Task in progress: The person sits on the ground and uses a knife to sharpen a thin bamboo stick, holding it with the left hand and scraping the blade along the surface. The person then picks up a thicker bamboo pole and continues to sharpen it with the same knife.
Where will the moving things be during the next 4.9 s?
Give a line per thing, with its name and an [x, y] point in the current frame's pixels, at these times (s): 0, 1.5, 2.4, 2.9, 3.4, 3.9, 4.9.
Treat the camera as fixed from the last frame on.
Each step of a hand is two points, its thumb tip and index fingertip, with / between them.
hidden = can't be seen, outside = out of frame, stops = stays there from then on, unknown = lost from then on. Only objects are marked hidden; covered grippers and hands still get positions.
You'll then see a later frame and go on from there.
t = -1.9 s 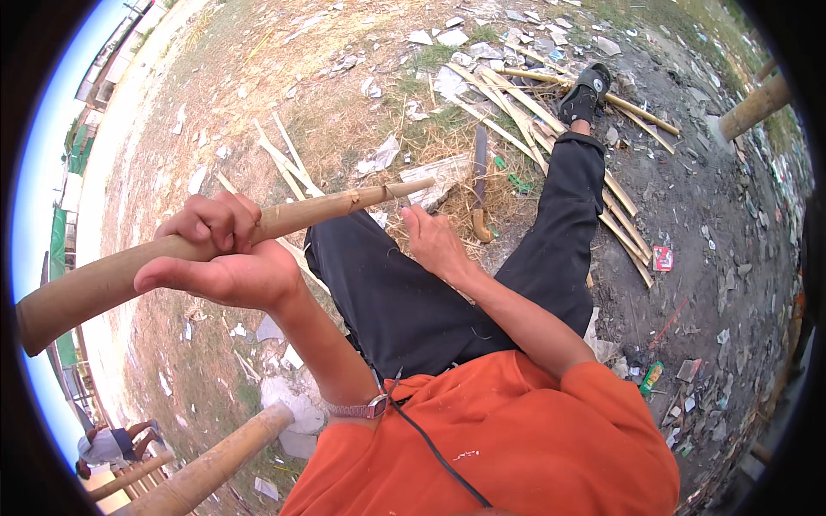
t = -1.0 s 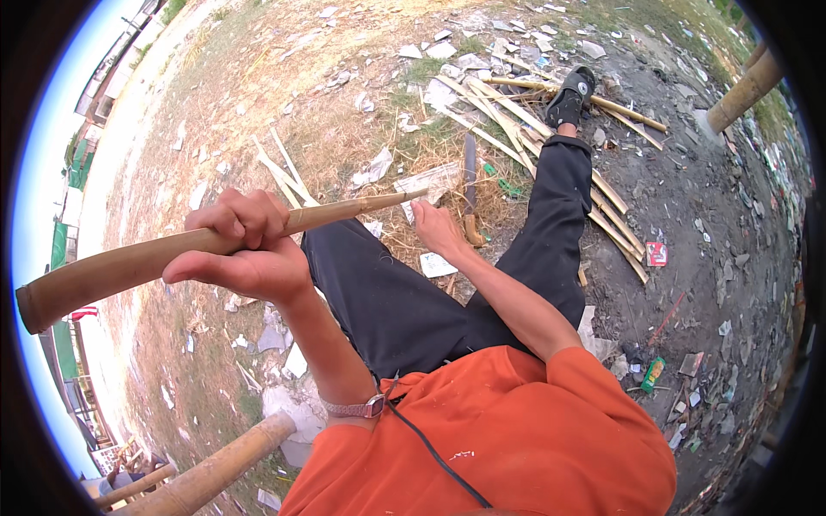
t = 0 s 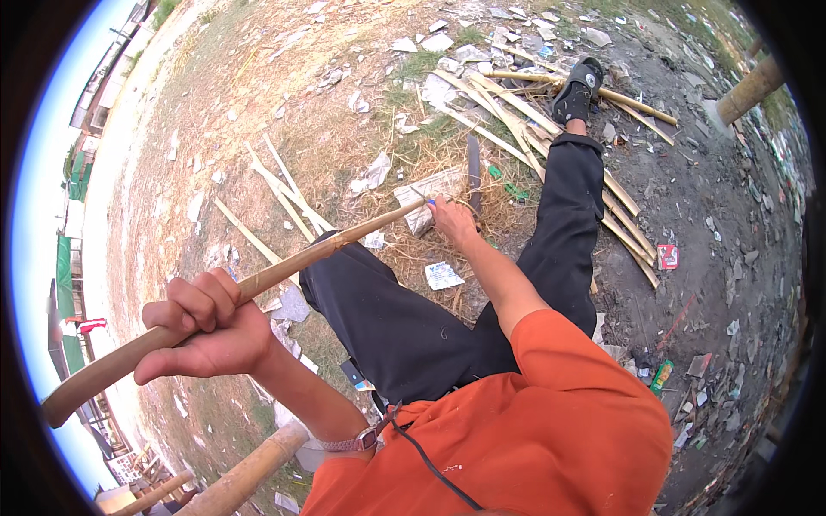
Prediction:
long split bamboo stick: [265, 279] [276, 305] [284, 309] [280, 302] [289, 311] [274, 311] [294, 287]
small blue-handled knife: [427, 200] [385, 246] [401, 229] [453, 226] [399, 247] [476, 227] [434, 226]
left hand: [136, 381]/[184, 327] [163, 398]/[213, 346] [161, 395]/[217, 344] [161, 410]/[211, 350] [174, 433]/[223, 368] [166, 399]/[217, 350] [169, 421]/[216, 354]
right hand: [431, 204]/[443, 206] [397, 262]/[406, 257] [418, 245]/[419, 240] [460, 236]/[463, 234] [405, 259]/[414, 256] [476, 246]/[481, 246] [438, 236]/[444, 235]

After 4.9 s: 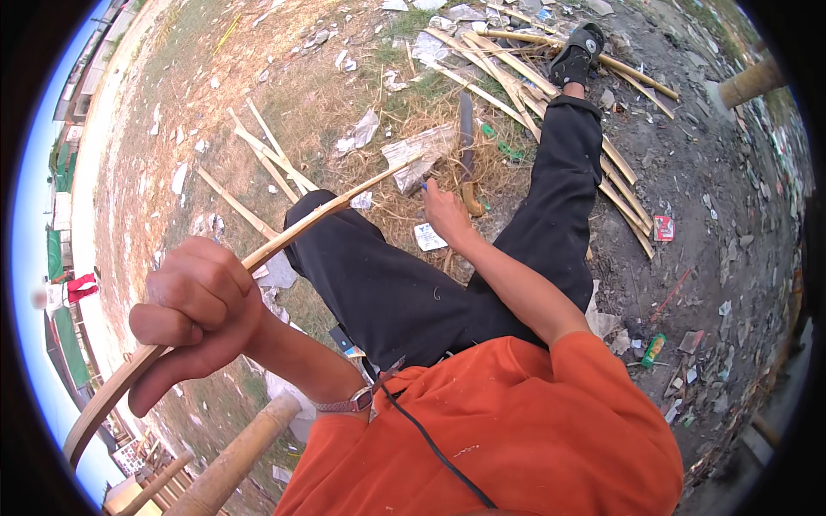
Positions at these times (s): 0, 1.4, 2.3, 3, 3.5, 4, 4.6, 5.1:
long split bamboo stick: [268, 250] [237, 239] [239, 239] [217, 235] [224, 229] [227, 254] [244, 279] [256, 280]
small blue-handled knife: [425, 184] [413, 156] [422, 166] [497, 137] [437, 164] [412, 170] [373, 210] [430, 193]
left hand: [143, 414]/[185, 333] [112, 373]/[161, 307] [116, 376]/[159, 306] [98, 343]/[148, 283] [96, 336]/[138, 289] [117, 373]/[157, 317] [143, 396]/[189, 330] [150, 392]/[197, 323]
right hand: [428, 195]/[435, 194] [428, 166]/[426, 164] [424, 173]/[431, 173] [462, 136]/[464, 135] [441, 172]/[443, 167] [416, 182]/[424, 183] [385, 225]/[393, 221] [435, 205]/[444, 206]

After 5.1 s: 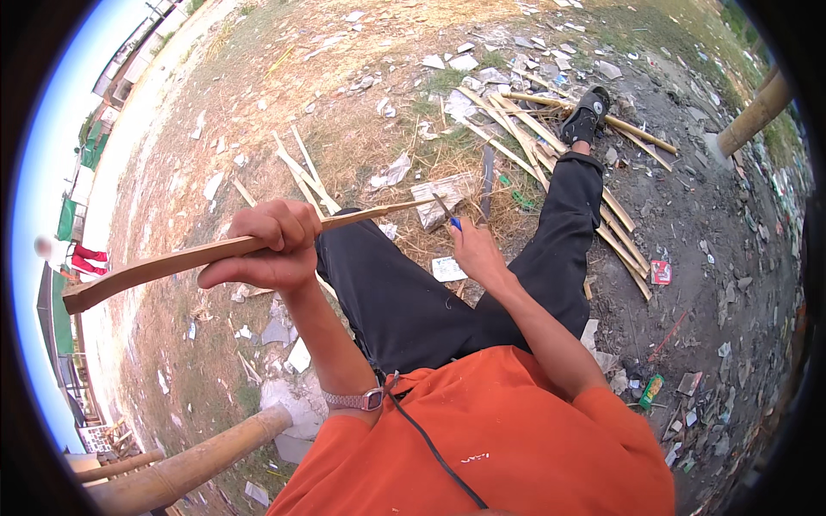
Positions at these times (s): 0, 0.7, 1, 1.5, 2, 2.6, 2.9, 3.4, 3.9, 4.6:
long split bamboo stick: [329, 222] [337, 213] [341, 217] [344, 211] [348, 205] [339, 202] [332, 190] [327, 182] [316, 170] [238, 139]
small blue-handled knife: [453, 219] [424, 216] [427, 218] [424, 209] [448, 211] [459, 210] [417, 203] [438, 203] [428, 198] [445, 193]
left hand: [194, 292]/[265, 246] [204, 283]/[282, 230] [204, 285]/[279, 235] unknown
right hand: [456, 229]/[463, 232] [427, 229]/[435, 230] [428, 230]/[436, 229] [427, 221]/[436, 221] [453, 222]/[456, 220] [460, 218]/[468, 220] [423, 216]/[431, 217] [437, 212]/[443, 213] [431, 211]/[436, 208] [443, 204]/[448, 198]

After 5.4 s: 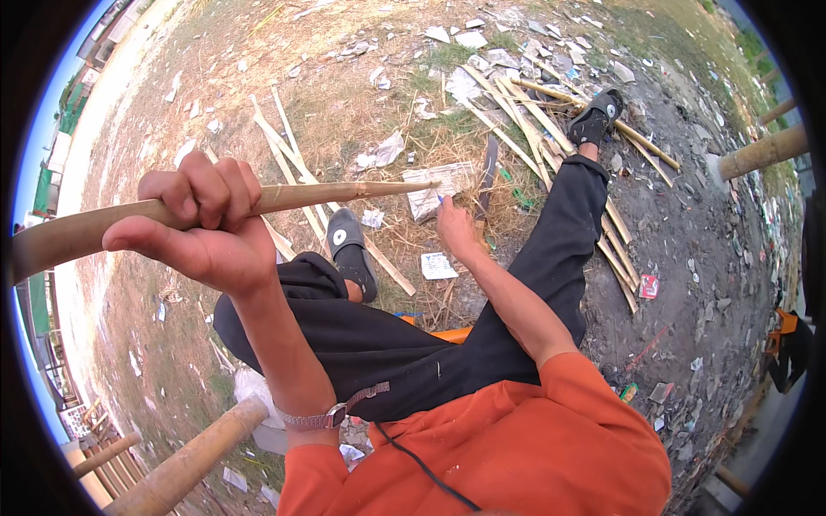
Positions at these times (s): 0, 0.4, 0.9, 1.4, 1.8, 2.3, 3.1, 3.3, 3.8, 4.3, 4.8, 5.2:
long split bamboo stick: [281, 197] [275, 218] [271, 231] [272, 238] [263, 238] [262, 233] [260, 236] [249, 238] [261, 231] [259, 236] [263, 232] [273, 237]
small blue-handled knife: [440, 196] [449, 199] [393, 231] [414, 214] [437, 225] [417, 207] [403, 216] [407, 207] [418, 214] [412, 202] [420, 197] [461, 206]
left hand: [107, 252]/[188, 215] [117, 276]/[187, 253] [124, 257]/[185, 272] [136, 255]/[198, 270] [134, 251]/[193, 267] [129, 244]/[185, 263] [129, 225]/[181, 264] [127, 226]/[176, 266] [129, 220]/[177, 262] [129, 227]/[178, 267] [127, 228]/[179, 269] [131, 238]/[185, 266]
right hand: [446, 211]/[449, 208] [450, 211]/[456, 208] [398, 249]/[406, 241] [419, 228]/[425, 223] [436, 232]/[443, 230] [416, 223]/[423, 220] [408, 231]/[417, 229] [412, 223]/[419, 220] [424, 228]/[428, 224] [416, 217]/[421, 215] [423, 208]/[426, 205] [462, 209]/[466, 208]

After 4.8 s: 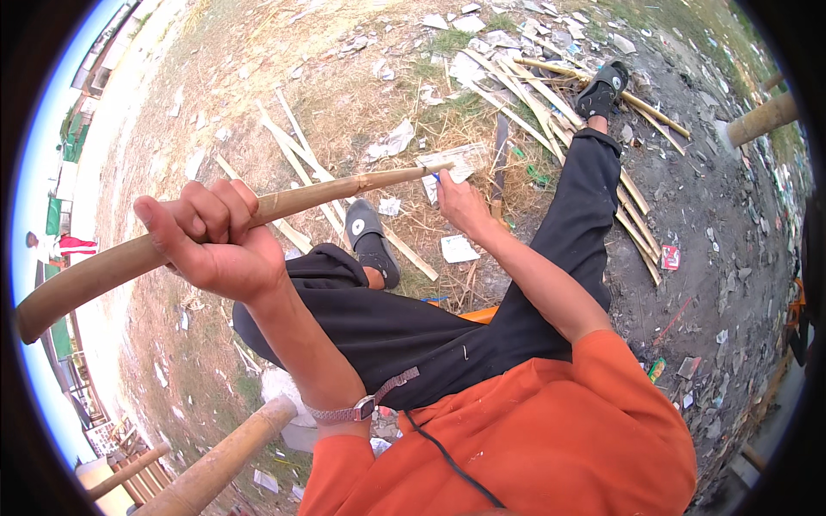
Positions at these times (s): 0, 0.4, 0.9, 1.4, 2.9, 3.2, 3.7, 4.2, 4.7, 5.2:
long split bamboo stick: [279, 204] [289, 207] [297, 212] [284, 201] [309, 211] [297, 222] [296, 198] [290, 198] stops
small blue-handled knife: [436, 177] [478, 185] [450, 183] [479, 198] [429, 177] [486, 204] [426, 183] [427, 180] [442, 178] [435, 181]
left hand: [140, 208]/[194, 248] [144, 216]/[200, 242] [137, 247]/[198, 258] [137, 220]/[188, 238] [165, 199]/[218, 239] [167, 218]/[221, 251] [142, 218]/[203, 237] [139, 214]/[197, 235] [135, 209]/[191, 237] [132, 219]/[187, 245]
right hand: [440, 187]/[443, 184] [479, 187]/[483, 186] [452, 182]/[457, 189] [480, 201]/[491, 202] [433, 185]/[441, 194] [484, 202]/[492, 209] [431, 191]/[435, 204] [433, 186]/[441, 197] [444, 183]/[451, 195] [445, 182]/[452, 192]

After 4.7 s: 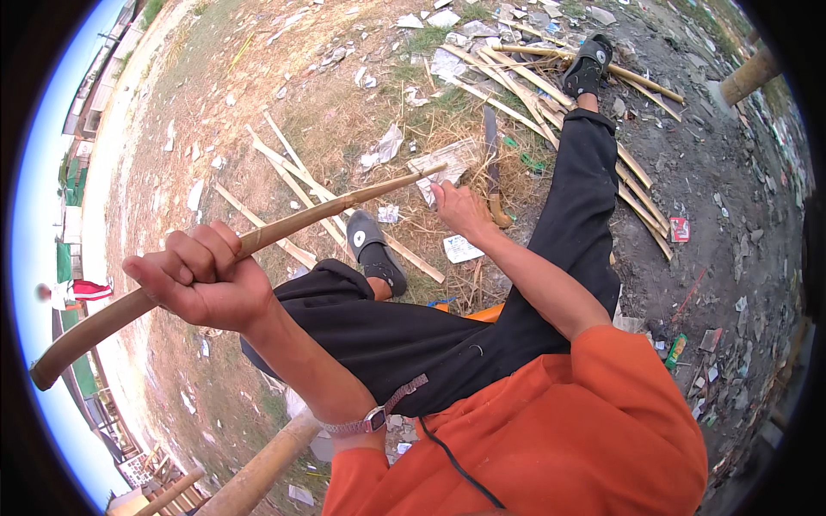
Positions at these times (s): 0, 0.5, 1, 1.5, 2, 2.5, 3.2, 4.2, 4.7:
long split bamboo stick: [263, 237] [263, 242] [261, 237] [259, 242] [258, 246] [281, 257] [278, 257] [269, 237] [258, 247]
small blue-handled knife: [431, 183] [426, 186] [464, 186] [422, 178] [392, 210] [387, 217] [408, 203] [439, 185] [426, 182]
left hand: [128, 270]/[182, 286] [127, 279]/[180, 294] [125, 271]/[178, 290] [127, 277]/[179, 293] [132, 275]/[189, 298] [143, 309]/[205, 313] [142, 302]/[204, 305] [131, 273]/[188, 286] [128, 273]/[184, 298]
right hand: [433, 188]/[444, 199] [435, 186]/[445, 195] [467, 187]/[479, 197] [434, 184]/[435, 216] [401, 213]/[413, 228] [403, 218]/[414, 234] [416, 208]/[427, 223] [436, 188]/[445, 201] [432, 185]/[441, 196]

